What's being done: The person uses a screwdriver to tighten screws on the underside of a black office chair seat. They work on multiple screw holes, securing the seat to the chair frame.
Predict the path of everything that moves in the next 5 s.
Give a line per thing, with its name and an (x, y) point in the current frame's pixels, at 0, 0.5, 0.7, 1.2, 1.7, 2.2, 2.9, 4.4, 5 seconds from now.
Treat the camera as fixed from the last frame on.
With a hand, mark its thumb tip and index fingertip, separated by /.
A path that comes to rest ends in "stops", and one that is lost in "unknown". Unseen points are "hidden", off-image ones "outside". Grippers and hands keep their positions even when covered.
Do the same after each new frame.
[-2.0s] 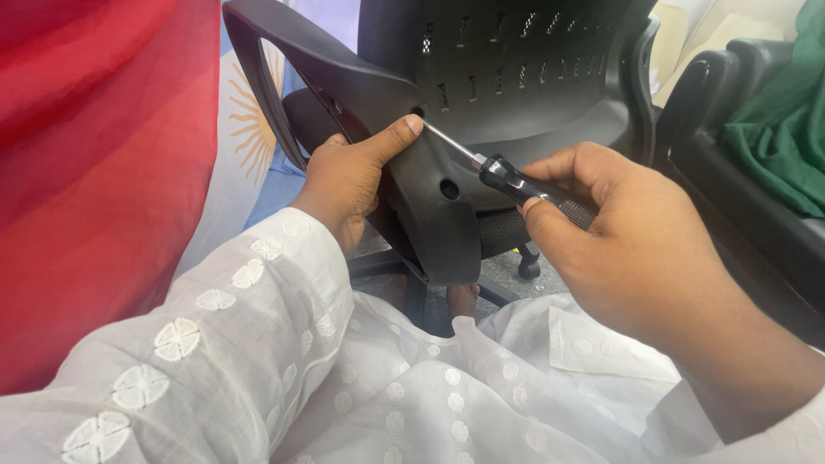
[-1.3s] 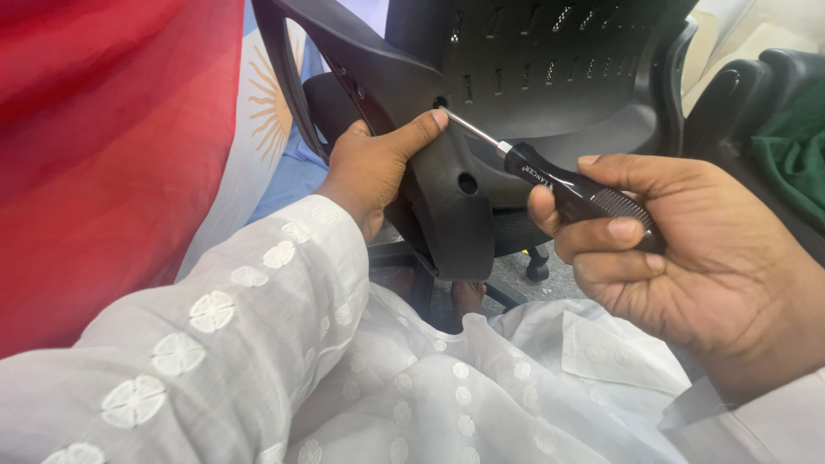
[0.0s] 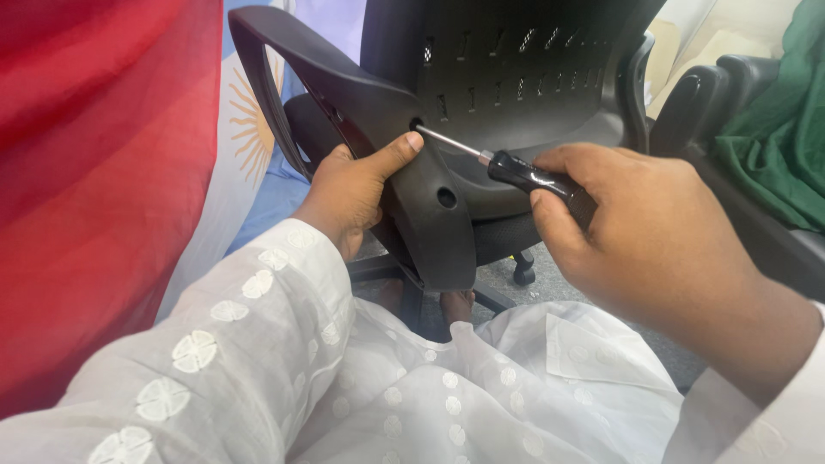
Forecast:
black-handled screwdriver: (511, 170) (514, 180) (505, 181) (502, 171) (492, 183) (489, 184) (492, 185) (501, 151) (512, 229)
left hand: (412, 136)/(394, 146) (410, 139)/(394, 147) (411, 139)/(394, 148) (410, 140)/(391, 147) (405, 140)/(389, 147) (408, 140)/(393, 150) (414, 137)/(381, 154) (419, 149)/(383, 156) (395, 142)/(372, 159)
right hand: (544, 200)/(544, 164) (552, 171)/(545, 186) (533, 209)/(531, 190) (538, 184)/(533, 201) (520, 211)/(518, 201) (520, 207)/(512, 200) (519, 215)/(519, 210) (530, 146)/(523, 164) (542, 247)/(521, 270)

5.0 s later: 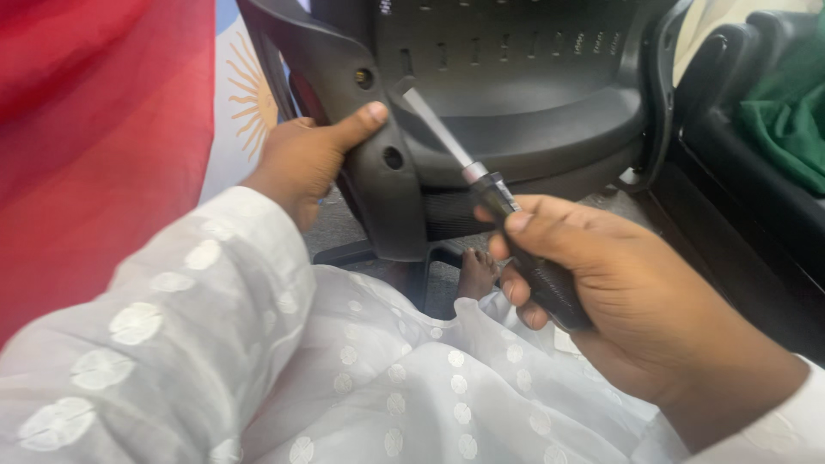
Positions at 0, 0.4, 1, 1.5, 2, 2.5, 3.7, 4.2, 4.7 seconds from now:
black-handled screwdriver: (492, 197) (592, 214) (415, 228) (535, 186) (708, 60) (699, 22) (677, 161) (633, 170) (639, 161)
black office chair: (480, 101) (462, 103) (420, 103) (420, 103) (425, 103) (419, 104) (400, 98) stops
brass screw: hidden hidden hidden (480, 247) outside (661, 41) (608, 158) (582, 180) hidden
left hand: (374, 109)/(357, 130) (280, 82)/(254, 110) (392, 215)/(450, 222) (428, 200)/(458, 226) (519, 159)/(531, 204) (552, 160)/(551, 200) (551, 181)/(547, 212) (555, 200)/(546, 223) (558, 202)/(541, 236)
right hand: (523, 216)/(502, 241) (564, 198)/(560, 210) (405, 283)/(425, 292) (509, 226)/(499, 232) outside outside (629, 165)/(622, 158) (585, 187)/(585, 183) (587, 176)/(590, 180)

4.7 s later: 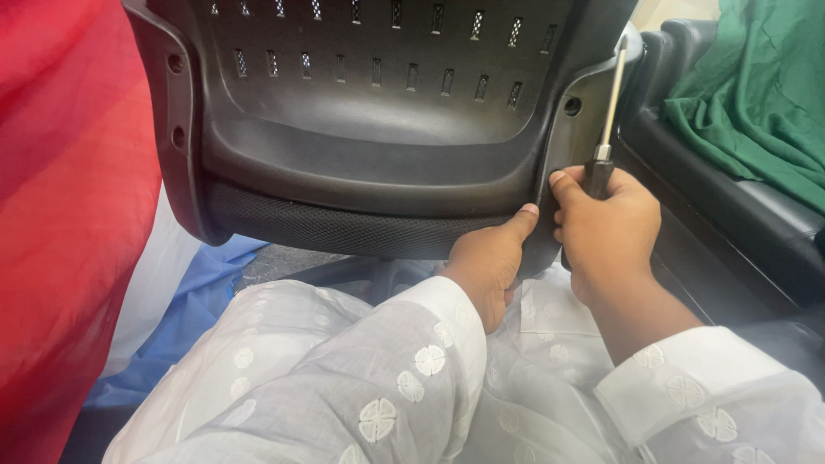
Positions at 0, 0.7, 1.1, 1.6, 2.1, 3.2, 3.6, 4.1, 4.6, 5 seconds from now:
left hand: (531, 205)/(517, 239) (513, 167)/(528, 206) (542, 188)/(552, 223) (560, 176)/(562, 217) (560, 188)/(566, 223) (532, 176)/(541, 209) (551, 175)/(564, 212) (553, 187)/(543, 221) (555, 195)/(551, 225) (532, 176)/(546, 205)
right hand: (556, 179)/(559, 183) (558, 174)/(562, 178) (563, 168)/(567, 175) (566, 165)/(576, 164) (570, 157)/(573, 171) (568, 167)/(594, 139) (565, 170)/(571, 169) (566, 162)/(573, 167) (562, 169)/(563, 170) (562, 167)/(564, 171)

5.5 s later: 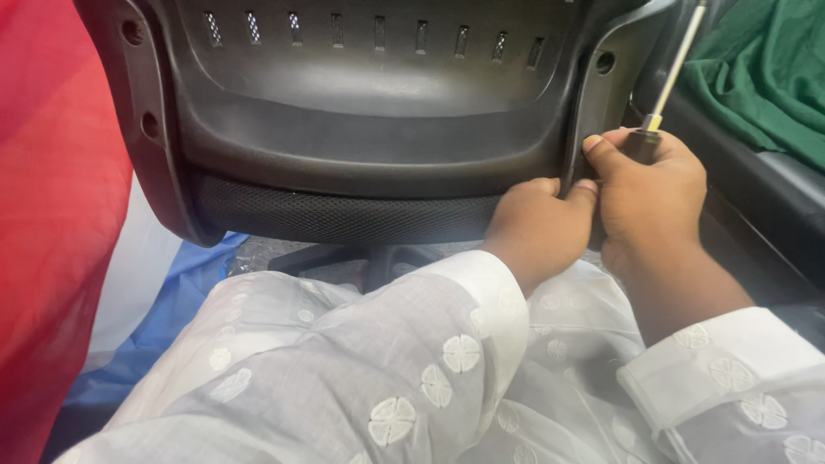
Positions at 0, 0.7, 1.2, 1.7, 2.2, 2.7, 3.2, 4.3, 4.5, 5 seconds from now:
black-handled screwdriver: (647, 135) (639, 132) (639, 145) (626, 194) (659, 219) (664, 251) (662, 257) (655, 269) stops
black office chair: (371, 93) (383, 148) (397, 164) (401, 158) (371, 144) (362, 107) (364, 96) (355, 102) stops
brass screw: hidden hidden (598, 138) (600, 140) (592, 143) (592, 143) (592, 143) (587, 152) stops
left hand: (587, 187)/(584, 209) (532, 137)/(544, 169) (557, 157)/(588, 186) (570, 182)/(595, 193) (558, 180)/(567, 178) (594, 190)/(564, 181) (589, 196)/(564, 184) (582, 202)/(559, 188) stops
right hand: (594, 139)/(604, 140) (599, 138)/(603, 143) (602, 133)/(606, 138) (607, 140)/(587, 149) (634, 248)/(645, 210) (681, 281)/(687, 264) (689, 271)/(673, 265) (674, 268)/(623, 278) (700, 284)/(668, 299) (701, 282)/(657, 298)

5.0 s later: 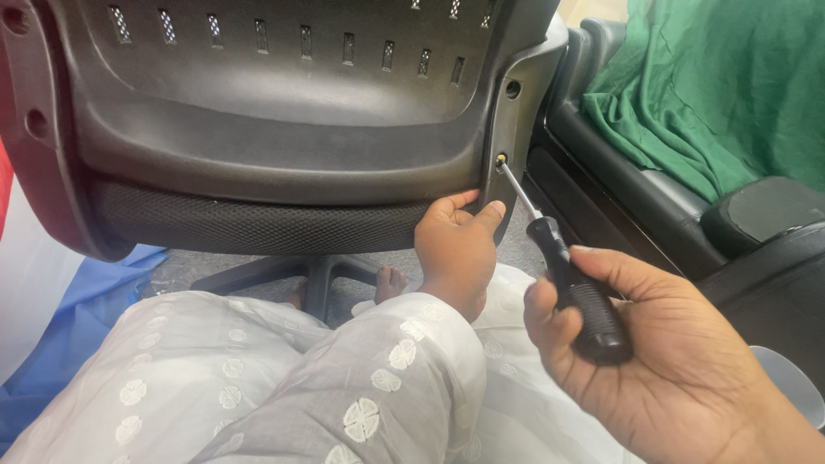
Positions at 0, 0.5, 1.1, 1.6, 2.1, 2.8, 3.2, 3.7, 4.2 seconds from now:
right hand: (594, 270)/(562, 287) (572, 271)/(540, 285) (580, 242)/(535, 263) (592, 234)/(560, 259) (562, 254)/(539, 270) (566, 263)/(521, 270) (571, 265)/(531, 273) (571, 262)/(525, 266) (565, 259)/(517, 268)

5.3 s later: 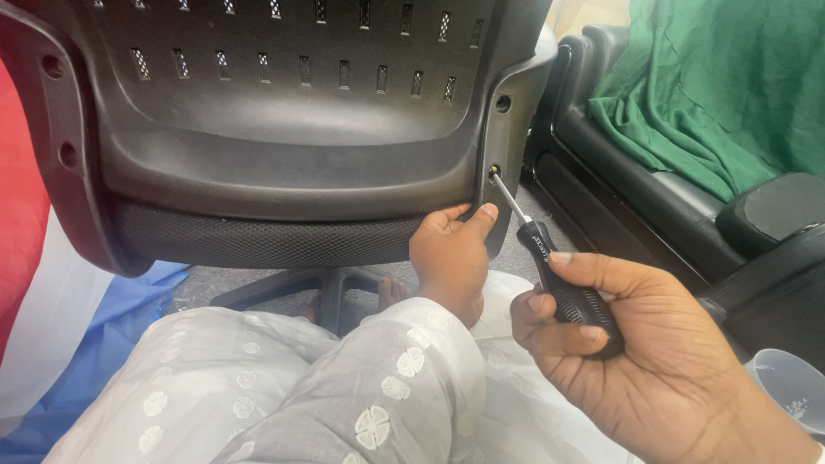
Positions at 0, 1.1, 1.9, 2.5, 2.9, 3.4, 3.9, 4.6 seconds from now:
right hand: (569, 257)/(537, 274) (575, 267)/(535, 283) (578, 261)/(551, 280) (574, 269)/(537, 285) (576, 268)/(549, 290) (578, 258)/(552, 276) (574, 252)/(548, 271) (566, 267)/(545, 290)

